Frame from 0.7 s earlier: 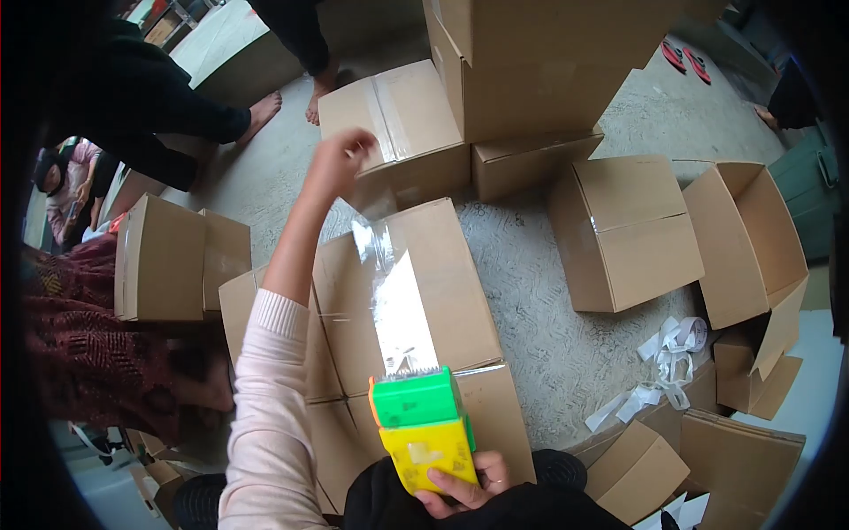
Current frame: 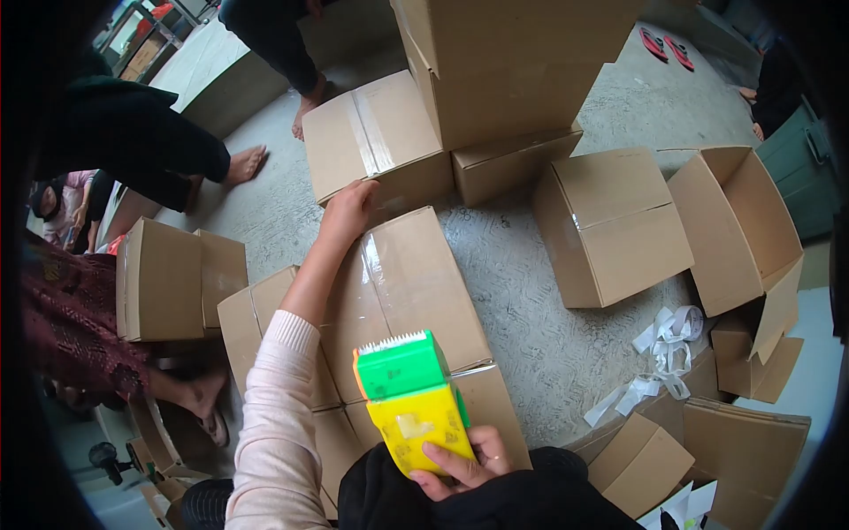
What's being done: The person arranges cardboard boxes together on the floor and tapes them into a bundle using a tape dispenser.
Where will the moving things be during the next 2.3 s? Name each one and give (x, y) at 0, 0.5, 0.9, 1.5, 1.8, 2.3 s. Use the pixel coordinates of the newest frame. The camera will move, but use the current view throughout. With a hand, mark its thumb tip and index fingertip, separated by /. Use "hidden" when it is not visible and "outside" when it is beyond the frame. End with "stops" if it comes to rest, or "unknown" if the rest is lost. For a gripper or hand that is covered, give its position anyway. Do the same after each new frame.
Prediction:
yellow and green tape dispenser: (414, 404) (401, 405) (432, 435) outside outside outside
left hand: (369, 201)/(377, 184) (390, 223)/(388, 221) (431, 315)/(423, 267) (480, 503)/(499, 481) (478, 518)/(504, 505) (463, 529)/(475, 504)
right hand: (407, 474)/(415, 451) (404, 469)/(400, 448) (438, 456)/(444, 428) outside outside outside

